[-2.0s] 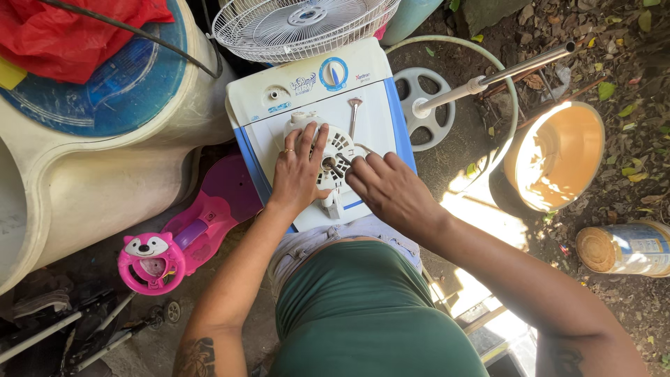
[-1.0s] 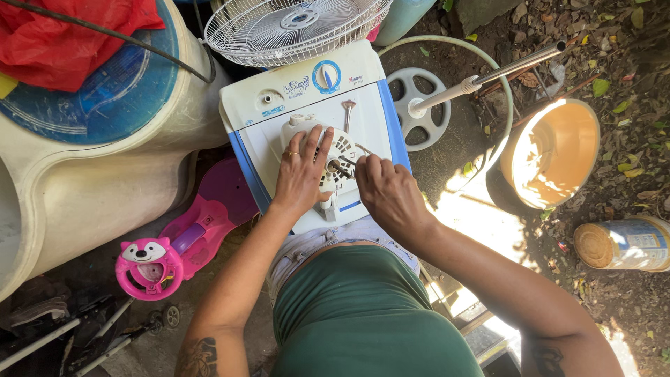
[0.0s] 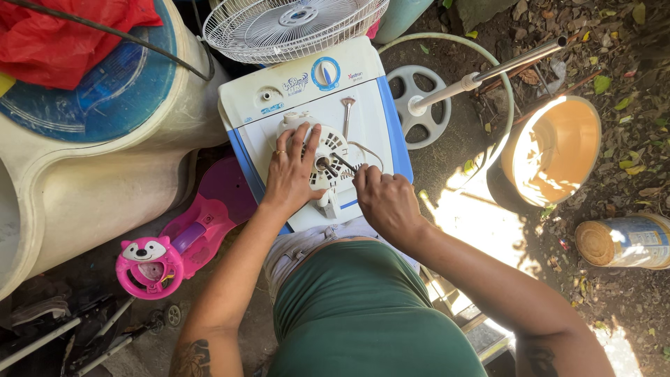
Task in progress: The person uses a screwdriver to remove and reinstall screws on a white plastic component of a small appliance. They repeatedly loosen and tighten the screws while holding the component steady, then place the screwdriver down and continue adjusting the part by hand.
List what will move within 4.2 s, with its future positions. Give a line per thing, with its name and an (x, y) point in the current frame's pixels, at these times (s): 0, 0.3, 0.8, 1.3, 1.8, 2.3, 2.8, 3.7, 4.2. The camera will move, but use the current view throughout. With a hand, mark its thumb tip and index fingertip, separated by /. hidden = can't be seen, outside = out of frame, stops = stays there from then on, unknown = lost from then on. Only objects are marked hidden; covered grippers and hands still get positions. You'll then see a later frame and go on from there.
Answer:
black-handled screwdriver: (354, 170) (348, 166) (352, 169) (355, 172) (355, 167) (349, 172) (350, 165) (362, 154) (366, 157)
left hand: (322, 194)/(316, 125) (323, 193)/(318, 126) (323, 194)/(316, 127) (324, 196)/(318, 128) (324, 194)/(313, 127) (319, 195)/(305, 136) (320, 193)/(300, 131) (322, 191)/(302, 123) (315, 190)/(296, 121)
right hand: (367, 184)/(371, 171) (361, 196)/(353, 179) (374, 194)/(364, 163) (372, 197)/(363, 174) (369, 188)/(361, 164) (367, 195)/(357, 168) (369, 187)/(357, 160) (368, 158)/(369, 153) (369, 160)/(372, 154)

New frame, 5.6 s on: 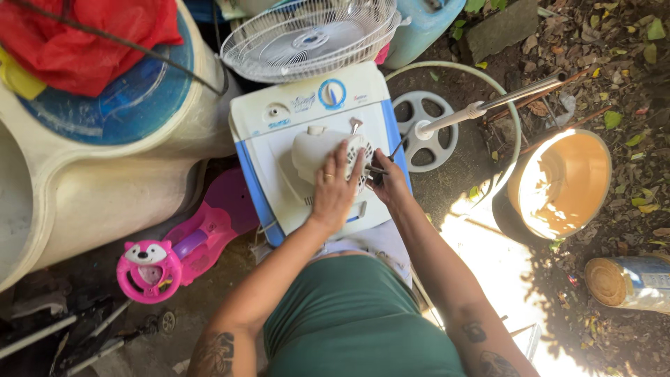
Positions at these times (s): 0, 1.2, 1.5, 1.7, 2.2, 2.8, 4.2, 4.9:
white fan motor housing: (329, 160) (337, 162) (313, 165) (298, 162) (308, 163) (304, 163) (309, 167) (313, 167)
black-handled screwdriver: (389, 159) (387, 178) (375, 176) (364, 165) (387, 177) (342, 206) (347, 209) (407, 175)
left hand: (349, 179)/(360, 147) (348, 202)/(363, 153) (319, 200)/(300, 140) (320, 196)/(277, 135) (329, 193)/(292, 131) (335, 183)/(275, 134) (328, 198)/(289, 138) (332, 201)/(295, 139)
right hand: (373, 136)/(362, 141) (382, 152)/(375, 153) (364, 155)/(348, 146) (350, 149)/(335, 145) (369, 166)/(358, 167) (327, 206)/(336, 179) (333, 217)/(342, 194) (390, 170)/(383, 164)

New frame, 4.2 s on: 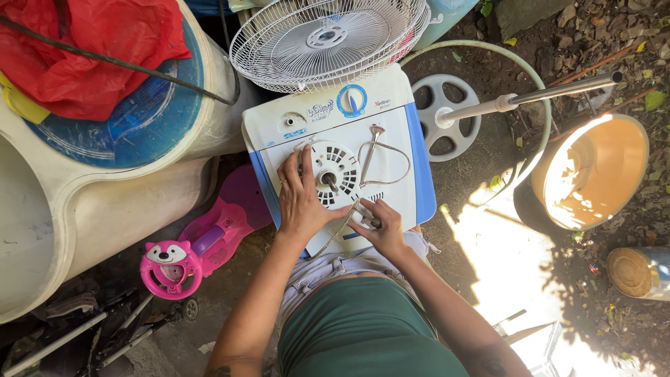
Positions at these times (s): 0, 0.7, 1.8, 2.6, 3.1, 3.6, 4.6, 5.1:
white fan motor housing: (327, 175) (331, 175) (336, 181) (319, 161) (312, 162) (315, 165) (326, 174) (328, 174)
black-handled screwdriver: (365, 215) (430, 180) (397, 184) (408, 205) (402, 203) (407, 198) (359, 213) (361, 213)
left hand: (347, 205)/(305, 147) (351, 208)/(311, 147) (352, 210)/(324, 151) (341, 186)/(288, 130) (329, 196)/(287, 128) (335, 197)/(291, 135) (341, 206)/(309, 141) (344, 207)/(313, 141)
right hand: (351, 222)/(361, 199) (412, 176)/(404, 167) (379, 177)/(378, 173) (400, 191)/(392, 188) (387, 201)/(394, 189) (393, 191)/(393, 189) (349, 226)/(358, 195) (351, 224)/(359, 195)

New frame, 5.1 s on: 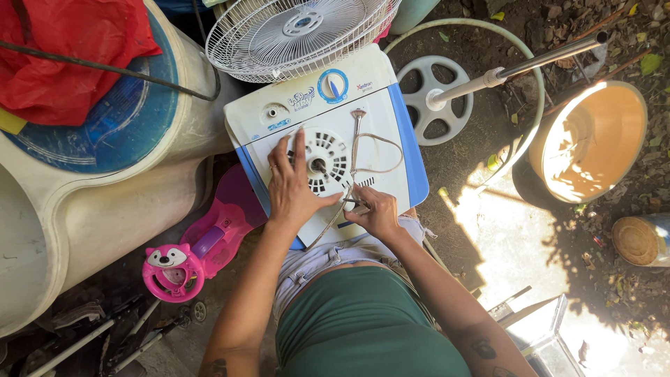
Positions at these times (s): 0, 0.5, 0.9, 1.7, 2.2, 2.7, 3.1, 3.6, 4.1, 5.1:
white fan motor housing: (317, 163) (325, 162) (321, 160) (321, 160) (323, 158) (326, 155) stops
black-handled screwdriver: (355, 201) (355, 203) (352, 205) (384, 195) (400, 165) (381, 141) (388, 153) (398, 150) (376, 123) (388, 125)
left hand: (336, 196)/(298, 131) (341, 197)/(311, 128) (340, 196)/(307, 126) (338, 196)/(306, 126) (339, 195)/(311, 123) (336, 195)/(318, 118) (336, 195)/(327, 116) (335, 195)/(329, 115) (336, 197)/(327, 119) (337, 198)/(326, 120)
right hand: (345, 213)/(351, 183) (348, 213)/(354, 189) (344, 214)/(350, 189) (365, 198)/(368, 180) (387, 162)/(385, 155) (368, 137)/(363, 129) (377, 149)/(369, 136) (382, 147)/(385, 149) (361, 111)/(361, 113) (361, 120)/(365, 115)

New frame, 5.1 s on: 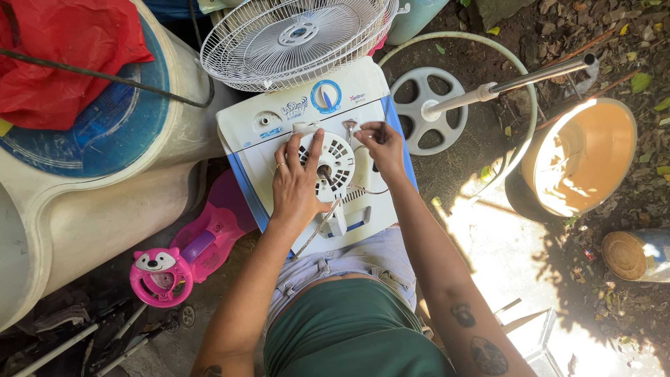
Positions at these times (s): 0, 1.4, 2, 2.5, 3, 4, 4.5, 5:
black-handled screwdriver: (381, 136) (367, 168) (372, 177) (383, 178) (373, 174) (369, 176) stops
right hand: (355, 130)/(359, 125) (347, 167)/(348, 160) (349, 173)/(352, 166) (405, 197)/(383, 169) (394, 193)/(374, 165) (385, 195)/(374, 171) stops

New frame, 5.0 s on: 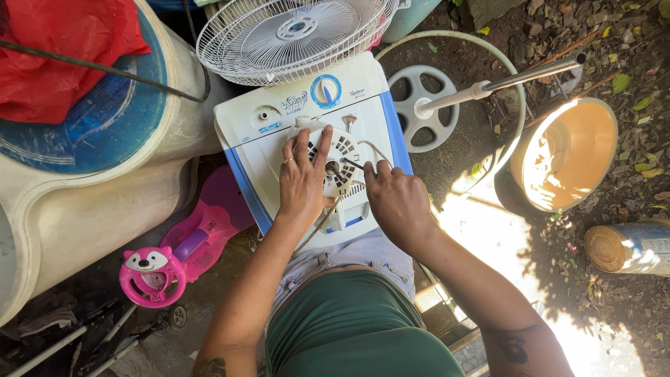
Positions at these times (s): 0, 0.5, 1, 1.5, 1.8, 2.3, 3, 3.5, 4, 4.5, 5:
right hand: (382, 189)/(373, 164) (387, 191)/(378, 165) (379, 190)/(378, 171) (381, 189)/(370, 164) (386, 191)/(375, 164) (389, 191)/(377, 165) (386, 192)/(375, 165) (384, 188)/(374, 163) (381, 188)/(383, 173) (379, 189)/(378, 179) (380, 183)/(374, 169)

